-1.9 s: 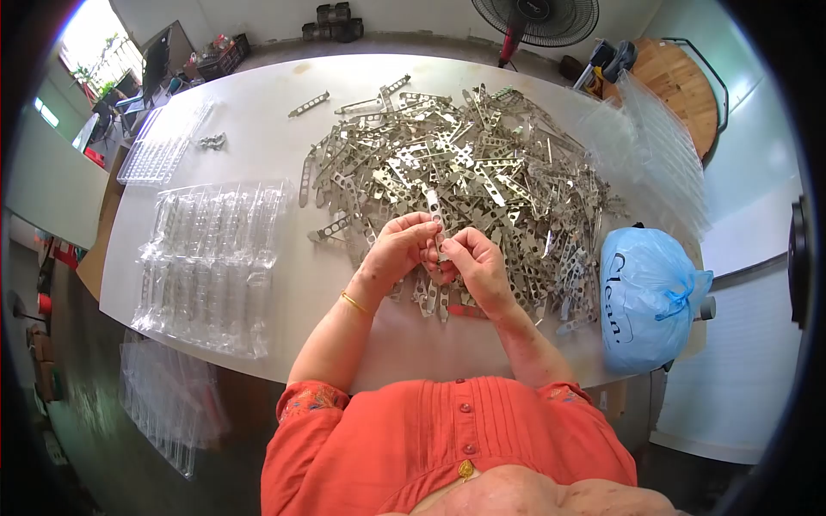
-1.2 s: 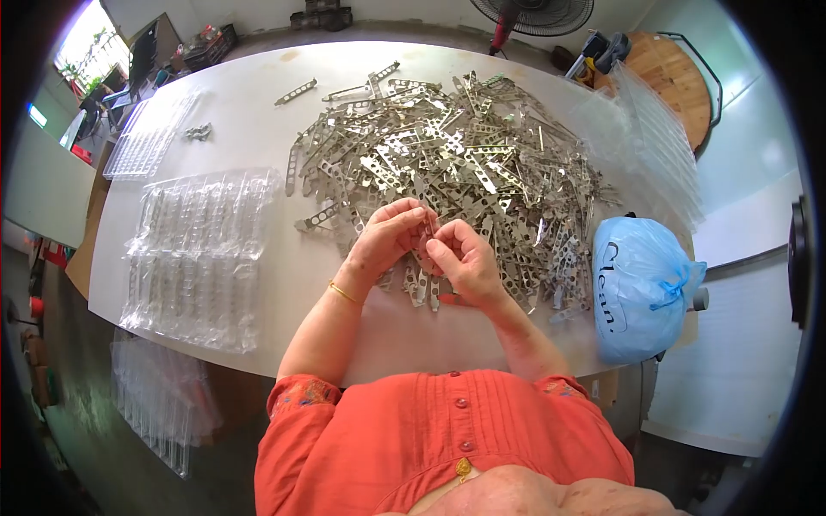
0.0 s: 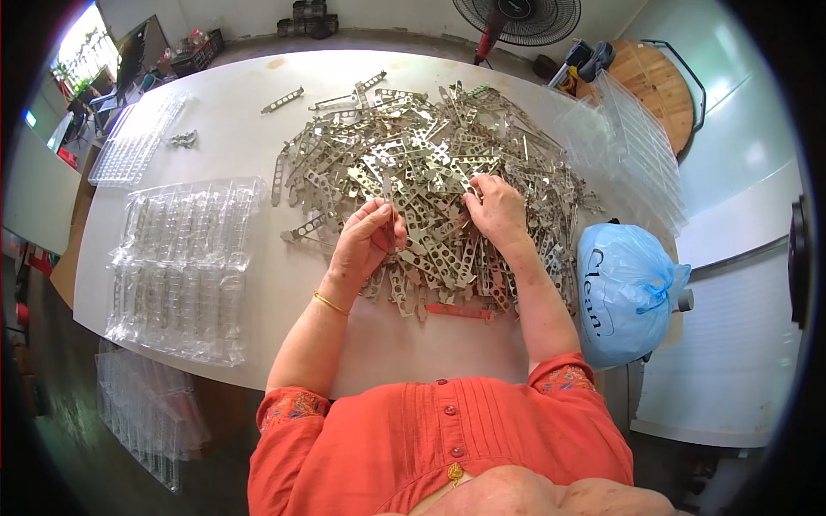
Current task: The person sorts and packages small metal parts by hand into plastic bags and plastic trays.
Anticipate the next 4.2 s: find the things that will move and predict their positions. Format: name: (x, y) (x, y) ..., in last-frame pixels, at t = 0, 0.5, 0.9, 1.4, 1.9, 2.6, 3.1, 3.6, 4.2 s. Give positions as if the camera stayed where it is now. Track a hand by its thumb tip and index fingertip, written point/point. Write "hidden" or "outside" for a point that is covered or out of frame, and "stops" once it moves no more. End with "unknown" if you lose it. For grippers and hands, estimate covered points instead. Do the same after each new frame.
perforated metal strip: (391, 215) (391, 215) (391, 216) (392, 211) (423, 250) (427, 244) (423, 243) (429, 247) (433, 255)
perforated metal strip: (460, 175) (456, 173) (458, 166) (494, 181) (458, 233) (447, 240) (467, 234) (455, 247) (445, 255)
left hand: (386, 206)/(389, 214) (387, 207)/(391, 214) (388, 208)/(392, 213) (389, 209)/(393, 212) (425, 239)/(429, 247) (423, 236)/(429, 238) (420, 229)/(427, 233) (426, 232)/(432, 239) (431, 242)/(436, 249)
right hand: (470, 195)/(478, 187) (481, 191)/(482, 184) (489, 181)/(488, 176) (525, 193)/(526, 186) (476, 221)/(475, 209) (449, 230)/(448, 235) (466, 230)/(469, 239) (458, 240)/(463, 247) (450, 247)/(456, 254)

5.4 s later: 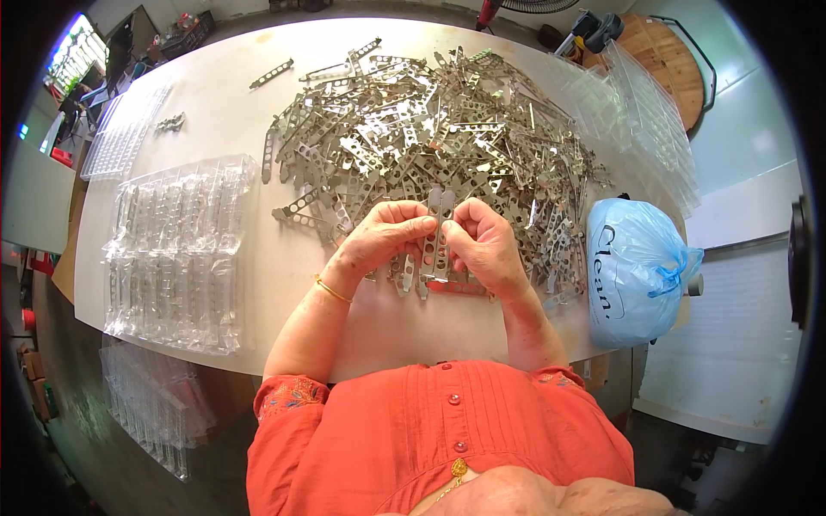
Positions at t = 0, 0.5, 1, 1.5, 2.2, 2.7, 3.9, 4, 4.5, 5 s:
perforated metal strip: (431, 232) (433, 230) (433, 242) (440, 244) (438, 220) (446, 235) stops
perforated metal strip: hidden (447, 231) (451, 238) (453, 236) (468, 222) (459, 236) stops
left hand: (430, 218)/(433, 228) (433, 221)/(438, 228) (437, 224)/(439, 236) (445, 233)/(448, 240) (438, 220)/(435, 192) (448, 233)/(445, 213) stops

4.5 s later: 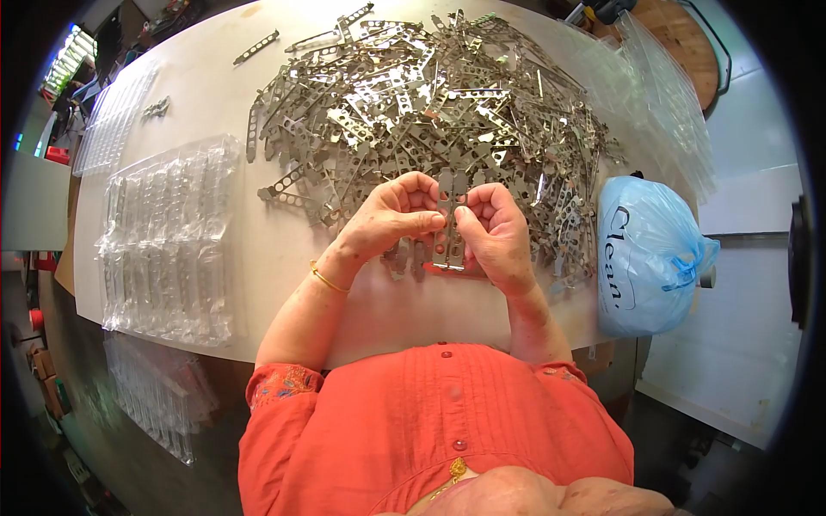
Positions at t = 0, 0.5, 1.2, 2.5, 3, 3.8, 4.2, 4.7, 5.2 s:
perforated metal strip: (443, 221) (443, 221) (437, 235) (436, 233) (448, 224) (453, 218) (472, 240) (476, 244) (481, 250)
perforated metal strip: (458, 222) (457, 222) (469, 225) (452, 227) (457, 216) (460, 214) (477, 237) (481, 243) (485, 249)
left hand: (443, 216)/(443, 196) (444, 217)/(442, 197) (439, 214)/(425, 214) (442, 220)/(435, 211) (449, 225)/(452, 219) (459, 220)/(456, 226) (464, 238)/(481, 232) (474, 242)/(472, 257) (468, 227)/(483, 221)
right hand: (463, 211)/(468, 204) (462, 213)/(467, 207) (477, 206)/(481, 205) (453, 214)/(458, 212) (459, 215)/(463, 214) (467, 206)/(470, 183) (464, 219)/(439, 208) (487, 220)/(458, 235) (511, 213)/(474, 238)

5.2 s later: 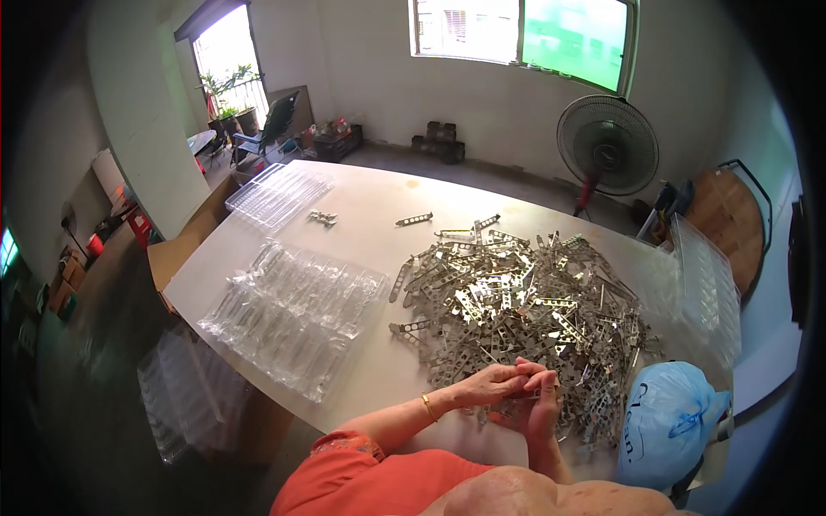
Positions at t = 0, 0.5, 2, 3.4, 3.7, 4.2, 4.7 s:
perforated metal strip: (533, 395) (559, 394) hidden hidden hidden hidden hidden
perforated metal strip: (536, 395) (562, 394) hidden hidden hidden hidden hidden
left hand: (529, 377)/(539, 380) (478, 383)/(481, 362) (377, 422)/(445, 371) (453, 402)/(543, 410) (419, 384)/(515, 393) (445, 400)/(539, 410) (477, 392)/(564, 405)
right hand: (557, 373)/(530, 386) (565, 375)/(544, 392) (548, 375)/(530, 395) (540, 373)/(524, 394) stops

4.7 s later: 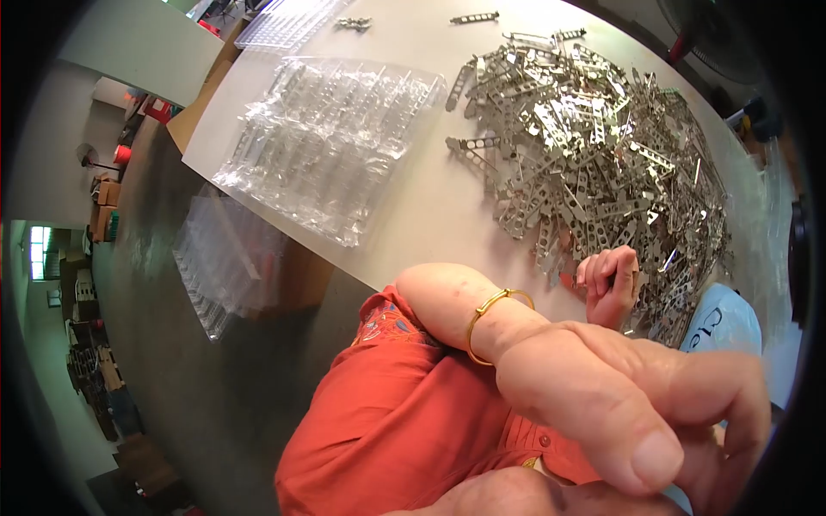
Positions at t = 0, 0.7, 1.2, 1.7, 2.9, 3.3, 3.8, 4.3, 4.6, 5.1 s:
perforated metal strip: hidden (636, 280) (642, 277) (619, 278) (604, 297) (589, 285) (586, 283) (586, 280) (587, 276) (584, 274)
perforated metal strip: hidden (637, 282) (642, 280) (620, 280) (604, 299) (589, 286) (586, 284) (587, 282) (587, 277) (585, 275)
right hand: (637, 255)/(611, 276) (640, 256)/(612, 278) (647, 257)/(616, 273) (649, 253)/(613, 232) (698, 330)/(704, 308) (762, 410)/(763, 407) (745, 386)/(749, 382) (745, 391)/(748, 390) (754, 389)/(757, 388) (747, 388)/(747, 388)

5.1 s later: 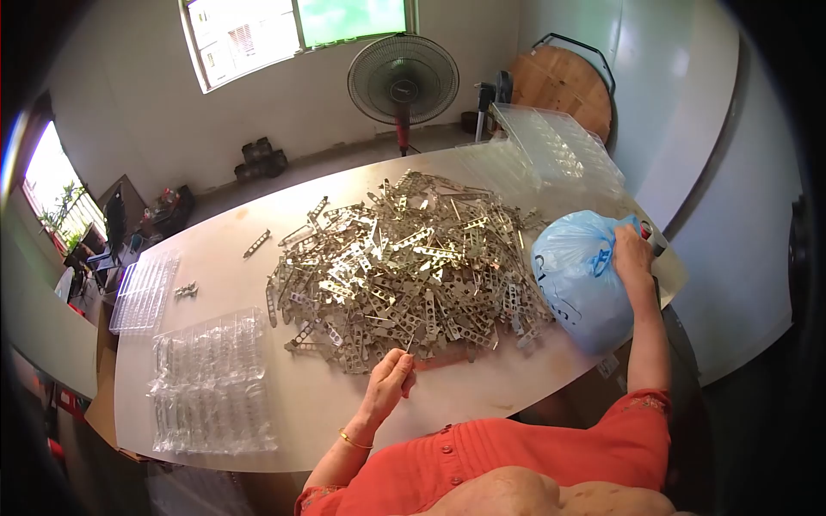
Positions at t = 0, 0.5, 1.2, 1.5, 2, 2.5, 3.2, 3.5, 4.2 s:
perforated metal strip: (407, 352) (407, 355) (401, 354) (398, 353) (396, 350) (362, 344) (366, 349) (367, 349) (373, 354)
perforated metal strip: (408, 352) (408, 355) (402, 354) (399, 353) (396, 350) (363, 344) (367, 349) (368, 349) (374, 354)
small clear plastic bag: hidden hidden hidden (459, 321) (416, 364) (405, 354) (416, 346) stops
left hand: (409, 354)/(413, 368) (411, 355)/(413, 369) (397, 352)/(404, 362) (393, 358)/(404, 362) (393, 354)/(402, 358) (362, 352)/(371, 351) (364, 355)/(375, 357) (367, 354)/(377, 355) (370, 361)/(380, 355)
right hand: (621, 243)/(621, 242) (627, 237)/(626, 228) (621, 228)/(623, 232) (478, 313)/(486, 317) (430, 359)/(439, 358) (443, 352)/(447, 351) (453, 337)/(451, 318) (460, 324)/(458, 312) (461, 321)/(459, 318)

